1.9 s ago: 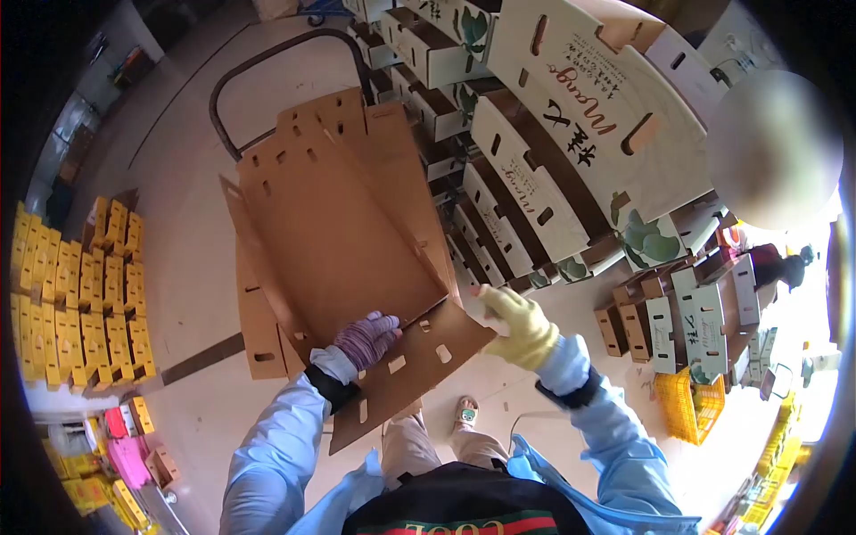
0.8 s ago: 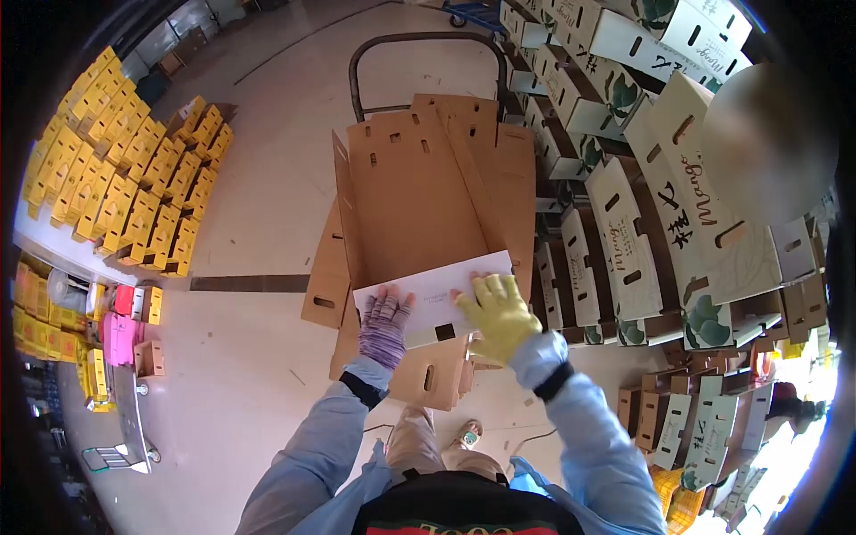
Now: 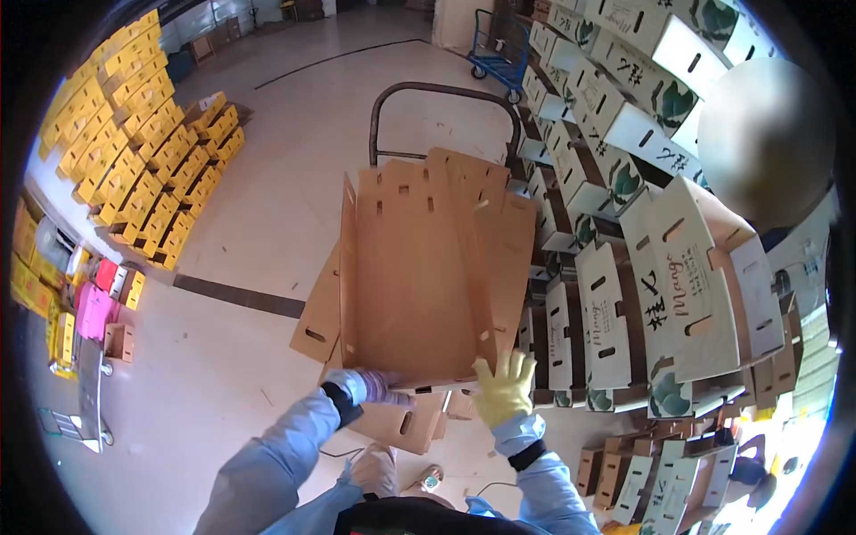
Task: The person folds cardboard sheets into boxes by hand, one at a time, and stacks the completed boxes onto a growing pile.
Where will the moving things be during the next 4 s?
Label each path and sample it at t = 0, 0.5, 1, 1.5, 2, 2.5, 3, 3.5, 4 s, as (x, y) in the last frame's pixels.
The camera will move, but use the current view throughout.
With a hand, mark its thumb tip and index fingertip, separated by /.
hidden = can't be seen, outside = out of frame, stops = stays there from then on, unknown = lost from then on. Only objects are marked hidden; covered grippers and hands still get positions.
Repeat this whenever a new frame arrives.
white and brown cardboard mango box: (412, 281) (376, 308) (361, 340) (411, 333) (411, 315) (415, 321) (406, 313) (398, 288) (403, 297)
left hand: (412, 405)/(412, 375) (449, 346)/(455, 335) (396, 467)/(383, 452) (379, 418)/(376, 398) (436, 410)/(439, 392) (437, 399)/(439, 391) (341, 324)/(347, 312) (365, 364)/(341, 336) (397, 416)/(395, 377)
right hand: (469, 393)/(475, 366) (438, 463)/(433, 447) (467, 353)/(474, 333) (481, 448)/(477, 427) (455, 401)/(462, 389) (492, 466)/(509, 429) (475, 364)/(489, 363) (457, 357)/(470, 328) (438, 381)/(444, 368)

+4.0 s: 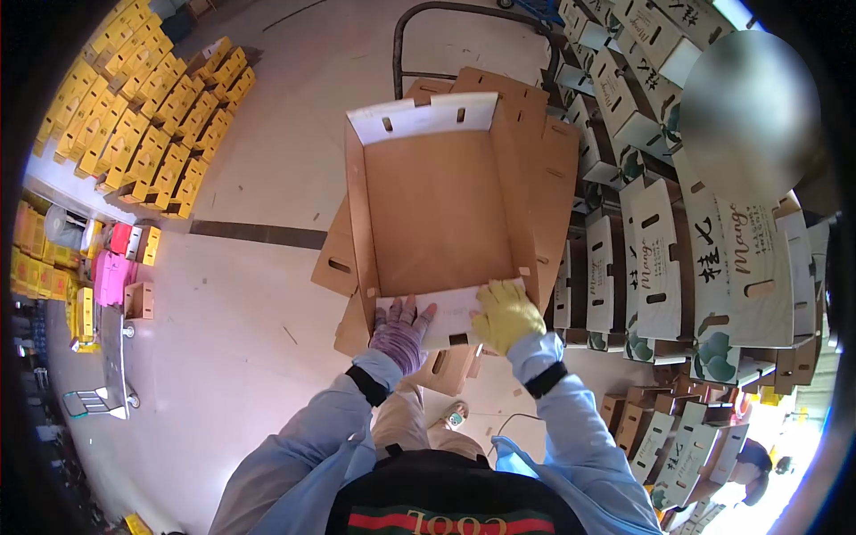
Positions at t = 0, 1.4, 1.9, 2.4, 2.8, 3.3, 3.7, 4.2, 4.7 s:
white and brown cardboard mango box: (436, 221) (809, 208) hidden (818, 262) (807, 234) stops
white and brown cardboard mango box: (546, 194) (546, 194) (546, 194) (546, 194) (546, 194) (452, 205) (456, 203) (458, 215) (463, 225)
left hand: (430, 355)/(428, 310) outside (492, 474)/(499, 466) (489, 442)/(497, 425) (364, 291)/(359, 275) (342, 242)/(324, 238) (362, 268)/(355, 247) (375, 299)/(371, 285) (467, 323)/(470, 308)

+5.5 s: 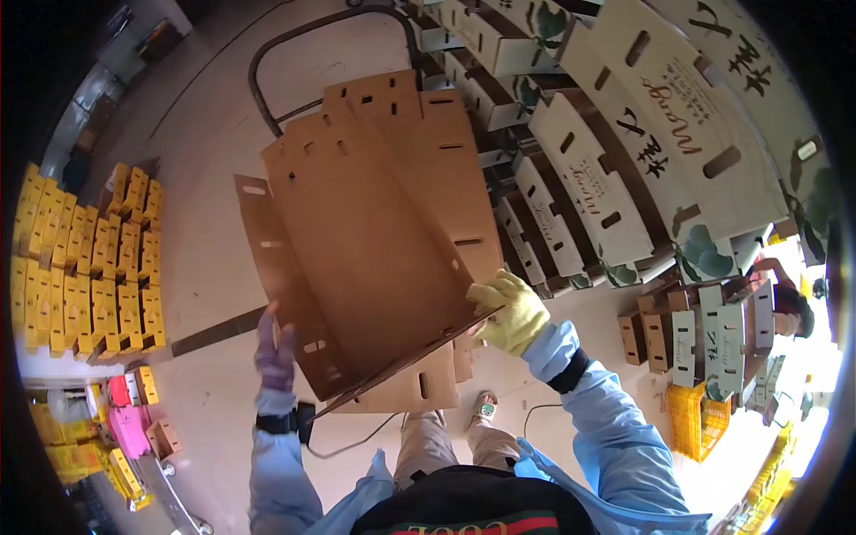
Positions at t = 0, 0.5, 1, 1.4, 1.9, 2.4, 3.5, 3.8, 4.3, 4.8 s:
white and brown cardboard mango box: (361, 254) (349, 244) (351, 236) (338, 228) (315, 291) (357, 329) (352, 296) (358, 303) (353, 300) (333, 261)
left hand: (296, 345)/(304, 324) (331, 349)/(289, 341) (394, 380)/(371, 335) (391, 388)/(382, 355) (409, 268)/(395, 243) (417, 442)/(406, 422) (416, 385)/(414, 371) (422, 377)/(419, 369) (327, 370)/(333, 353) (311, 362)/(278, 355)
right hand: (467, 338)/(470, 296) (464, 308)/(483, 275) (436, 346)/(411, 320) (446, 363)/(425, 340) (420, 463)/(400, 451) (465, 284)/(462, 244) (479, 369)/(486, 342) (517, 421)/(516, 364) (456, 346)/(457, 312) (436, 329)/(448, 298)

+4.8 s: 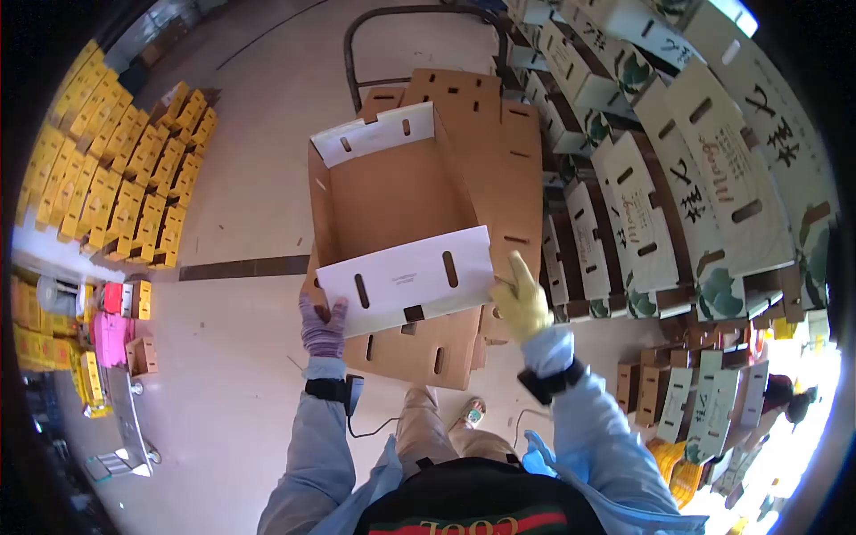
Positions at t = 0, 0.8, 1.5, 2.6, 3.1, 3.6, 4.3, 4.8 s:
white and brown cardboard mango box: (399, 214) (387, 216) (444, 183) hidden hidden hidden hidden hidden
white and brown cardboard mango box: (495, 187) (495, 187) (495, 187) (495, 187) (495, 187) (495, 187) (416, 191) (430, 196)
left hand: (343, 303)/(309, 289) (395, 362)/(400, 329) (359, 389)/(357, 363) (498, 405)/(505, 380) (464, 406)/(464, 387) (430, 382)/(428, 363) (327, 261)/(309, 258) (369, 318)/(376, 281)
right hand: (482, 297)/(497, 275) (450, 346)/(438, 329) (575, 466)/(584, 454) unknown

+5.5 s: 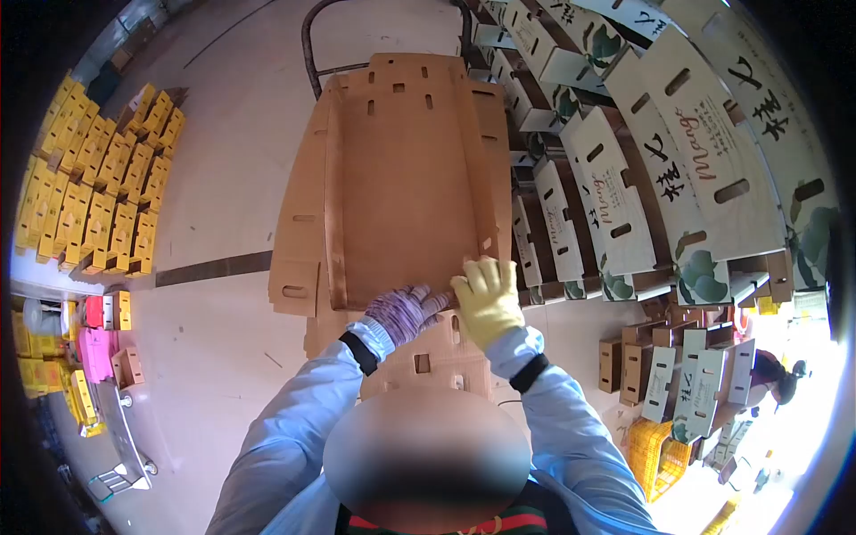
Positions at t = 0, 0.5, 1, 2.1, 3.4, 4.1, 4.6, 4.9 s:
white and brown cardboard mango box: (404, 207) (414, 201) (392, 214) (392, 170) (365, 259) (371, 243) (373, 234) (372, 231)
left hand: (435, 315)/(434, 292) (436, 303)/(436, 289) (295, 317)/(299, 298) (385, 351)/(386, 311) (383, 392)/(382, 375) (414, 366)/(415, 317) (410, 333)/(411, 322) (414, 319)/(414, 309)
right hand: (466, 307)/(462, 287) (522, 338)/(517, 302) (484, 298)/(492, 270) (437, 338)/(421, 313) (479, 258)/(482, 216) (456, 351)/(448, 323) (479, 387)/(496, 356) (497, 370)/(505, 313)

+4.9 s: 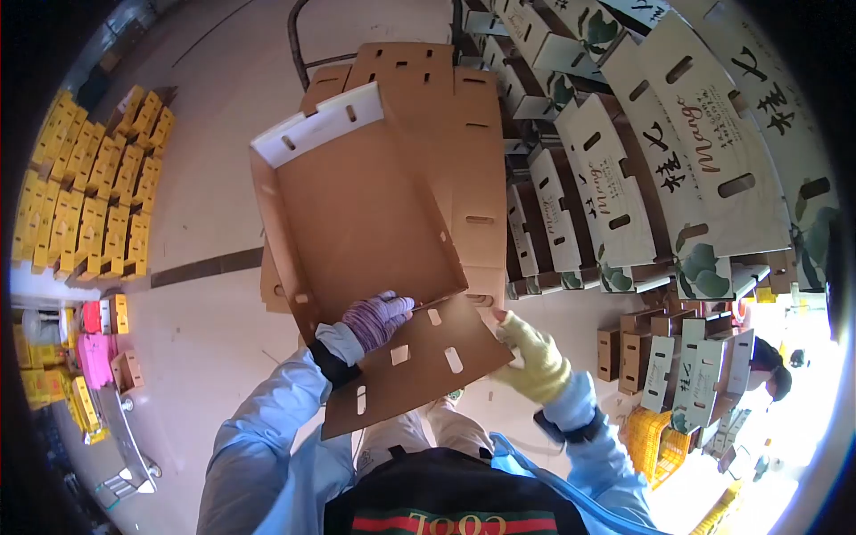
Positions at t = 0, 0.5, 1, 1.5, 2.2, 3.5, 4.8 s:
white and brown cardboard mango box: (361, 227) (345, 222) (329, 207) (326, 210) (351, 198) hidden hidden
flat brown cardboard box sheet: (455, 167) (455, 167) (455, 167) (455, 167) (455, 167) (455, 167) (373, 188)
left hand: (408, 316)/(408, 306) (226, 333)/(224, 307) (363, 327)/(363, 296) (376, 357)/(369, 327) (345, 364)/(324, 355) (417, 413)/(409, 401) (275, 283)/(258, 280)
right hand: (493, 369)/(501, 310) (443, 279)/(457, 252) (447, 276)/(445, 239) (430, 324)/(412, 308) (415, 395)/(392, 363) unknown

